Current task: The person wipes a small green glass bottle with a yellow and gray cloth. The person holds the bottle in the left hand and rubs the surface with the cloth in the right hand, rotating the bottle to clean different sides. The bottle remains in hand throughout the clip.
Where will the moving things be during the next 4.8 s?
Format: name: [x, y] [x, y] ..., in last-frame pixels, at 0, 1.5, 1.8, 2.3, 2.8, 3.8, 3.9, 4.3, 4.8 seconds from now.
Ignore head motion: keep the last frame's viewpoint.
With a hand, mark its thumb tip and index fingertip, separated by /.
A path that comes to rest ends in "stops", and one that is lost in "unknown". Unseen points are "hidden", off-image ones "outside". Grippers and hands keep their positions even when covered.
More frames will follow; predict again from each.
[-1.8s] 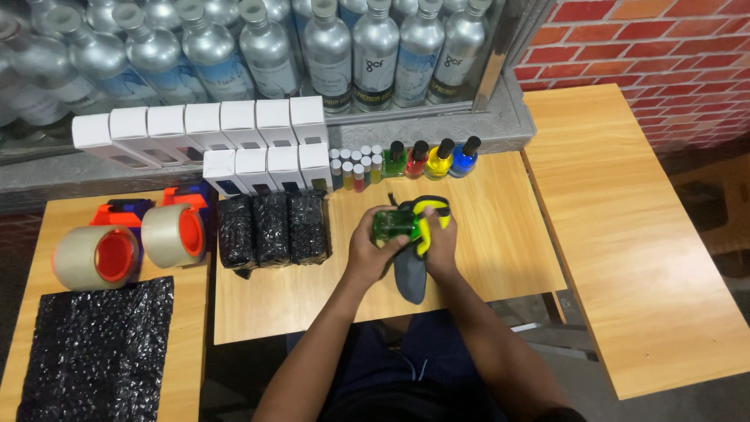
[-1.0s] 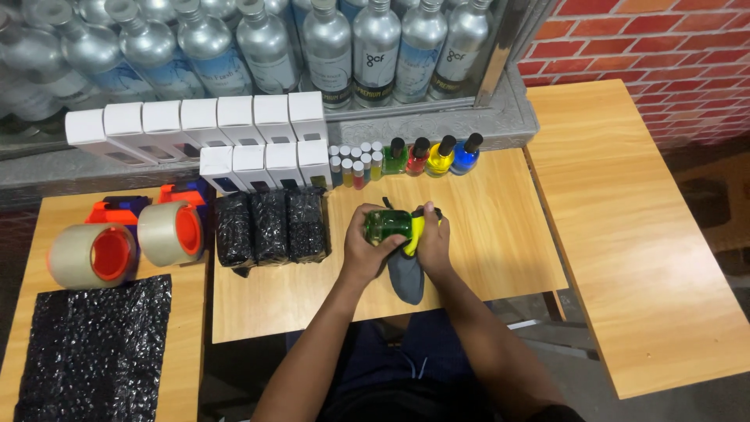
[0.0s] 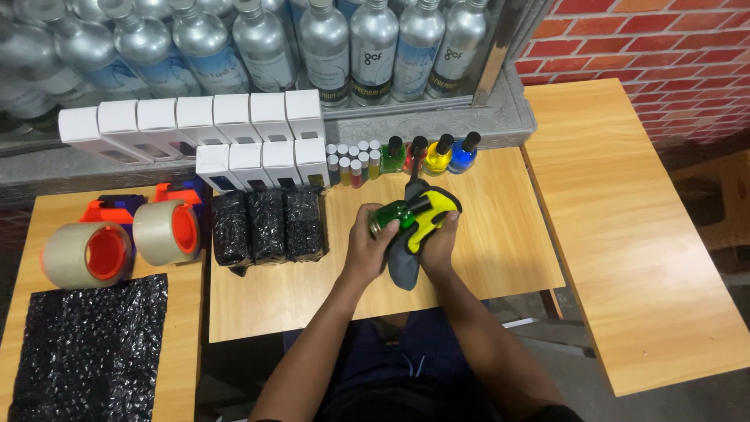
yellow and gray cloth: [417, 234] [413, 240] [413, 241] [409, 241] stops
left hand: [396, 221]/[387, 212] [393, 219]/[383, 198] [401, 226]/[380, 196] [377, 216]/[371, 188] [379, 217]/[371, 185] [387, 220]/[364, 184] [385, 220]/[362, 185] [387, 217]/[374, 192] [382, 215]/[365, 186]
right hand: [457, 204]/[432, 192] [419, 203]/[419, 207] [424, 199]/[417, 207] [425, 197]/[409, 205] [413, 200]/[404, 204] [413, 196]/[410, 206] [411, 199]/[408, 211] [417, 199]/[406, 213] [402, 204]/[404, 203]

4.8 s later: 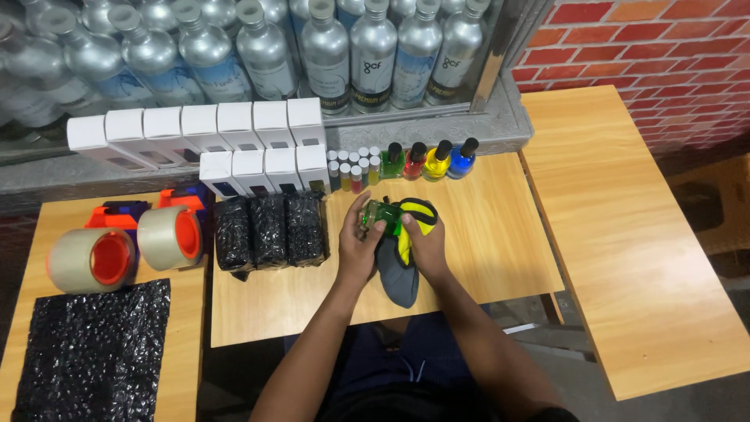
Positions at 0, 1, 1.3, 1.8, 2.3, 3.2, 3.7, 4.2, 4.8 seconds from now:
right hand: [402, 210]/[403, 209] [392, 218]/[396, 220] [404, 214]/[402, 233] [400, 212]/[398, 228] [401, 213]/[397, 227] [401, 213]/[397, 227] [400, 214]/[397, 228] [398, 215]/[396, 229] [409, 205]/[399, 234]

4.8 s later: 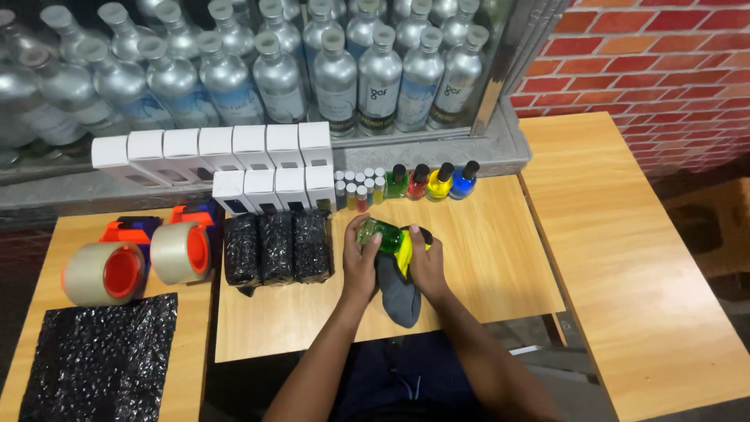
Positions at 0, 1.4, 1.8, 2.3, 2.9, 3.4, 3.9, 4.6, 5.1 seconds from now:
right hand: [412, 223]/[402, 251] [410, 225]/[402, 243] [409, 227]/[404, 250] [408, 224]/[397, 239] [401, 228]/[397, 238] [413, 228]/[400, 240] [434, 229]/[402, 228] [427, 229]/[402, 230] [427, 227]/[412, 220]

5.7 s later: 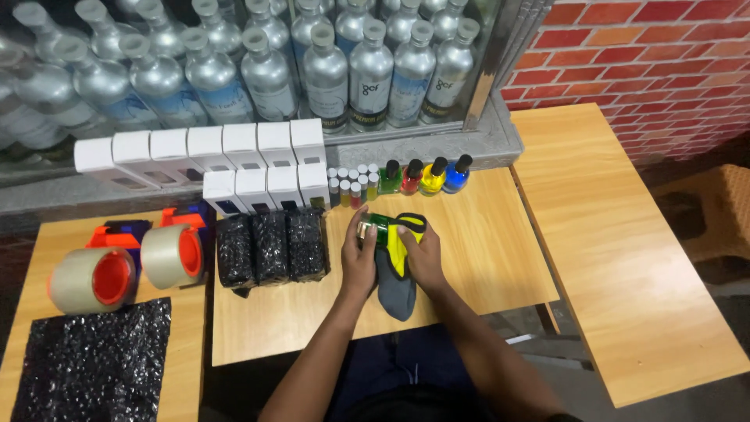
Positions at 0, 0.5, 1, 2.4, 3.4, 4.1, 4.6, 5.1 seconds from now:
yellow and gray cloth: [398, 264] [398, 271] [400, 268] [404, 269] [403, 270] [403, 271] [407, 268] [413, 254]
left hand: [372, 227]/[365, 206] [363, 226]/[365, 203] [362, 229]/[371, 207] [373, 229]/[379, 220] [378, 232]/[373, 209] [377, 232]/[376, 214] [388, 237]/[375, 208] [381, 235]/[377, 220]
right hand: [401, 226]/[400, 222] [396, 230]/[397, 242] [397, 227]/[398, 238] [410, 225]/[405, 237] [412, 222]/[405, 244] [404, 225]/[400, 241] [419, 209]/[420, 224] [447, 209]/[434, 215]

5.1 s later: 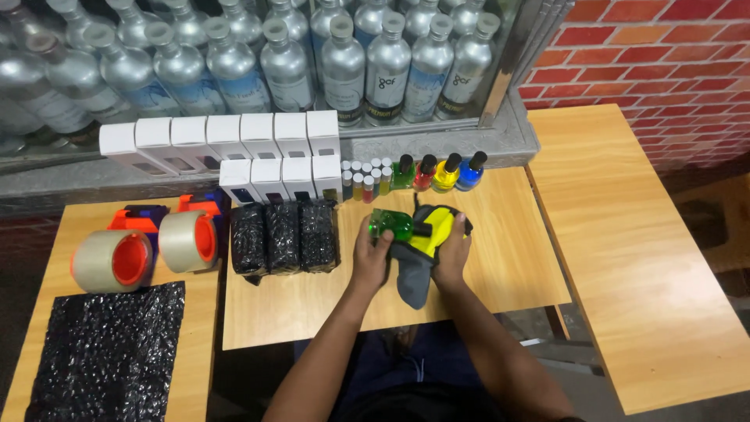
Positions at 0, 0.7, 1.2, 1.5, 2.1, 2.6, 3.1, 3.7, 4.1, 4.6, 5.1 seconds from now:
small green glass bottle: [395, 226] [397, 231] [377, 226] [396, 232] [400, 226] [401, 225] [395, 225] stops
yellow and gray cloth: [423, 251] [415, 266] [421, 248] [420, 246] [417, 251] [417, 252] [413, 256] stops
left hand: [392, 231]/[389, 216] [405, 241]/[395, 220] [381, 226]/[380, 213] [417, 246]/[395, 216] [419, 246]/[399, 205] [412, 237]/[394, 215] [405, 232]/[391, 216] [405, 233]/[392, 216] [407, 234]/[393, 216] [404, 233]/[393, 217] [392, 229]/[388, 215]
right hand: [460, 207]/[446, 214] [429, 217]/[413, 233] [458, 212]/[448, 215] [441, 219]/[431, 206] [416, 216]/[415, 233] [450, 223]/[430, 214] [433, 235]/[405, 212] [449, 236]/[416, 207] [448, 231]/[418, 205] [424, 221]/[413, 210] [407, 228]/[406, 230]

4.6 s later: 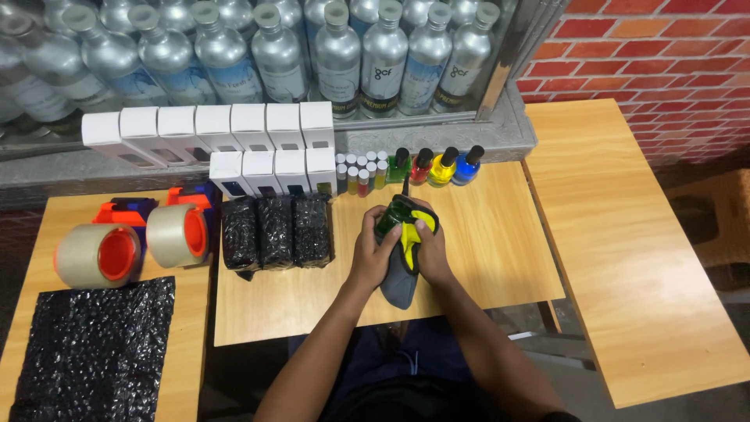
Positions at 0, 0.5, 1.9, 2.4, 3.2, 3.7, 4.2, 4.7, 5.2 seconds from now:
left hand: [399, 227]/[388, 210] [387, 223]/[383, 209] [384, 219]/[391, 218] [384, 218]/[390, 219] [386, 220]/[390, 219] [381, 217]/[389, 220] [398, 225]/[394, 214] [387, 220]/[388, 209] [375, 216]/[385, 220]
right hand: [420, 214]/[408, 204] [402, 222]/[401, 224] [409, 221]/[411, 214] [407, 220]/[406, 223] [399, 223]/[402, 218] [415, 218]/[410, 236] [404, 223]/[409, 203] [396, 223]/[408, 212] [397, 226]/[405, 220]

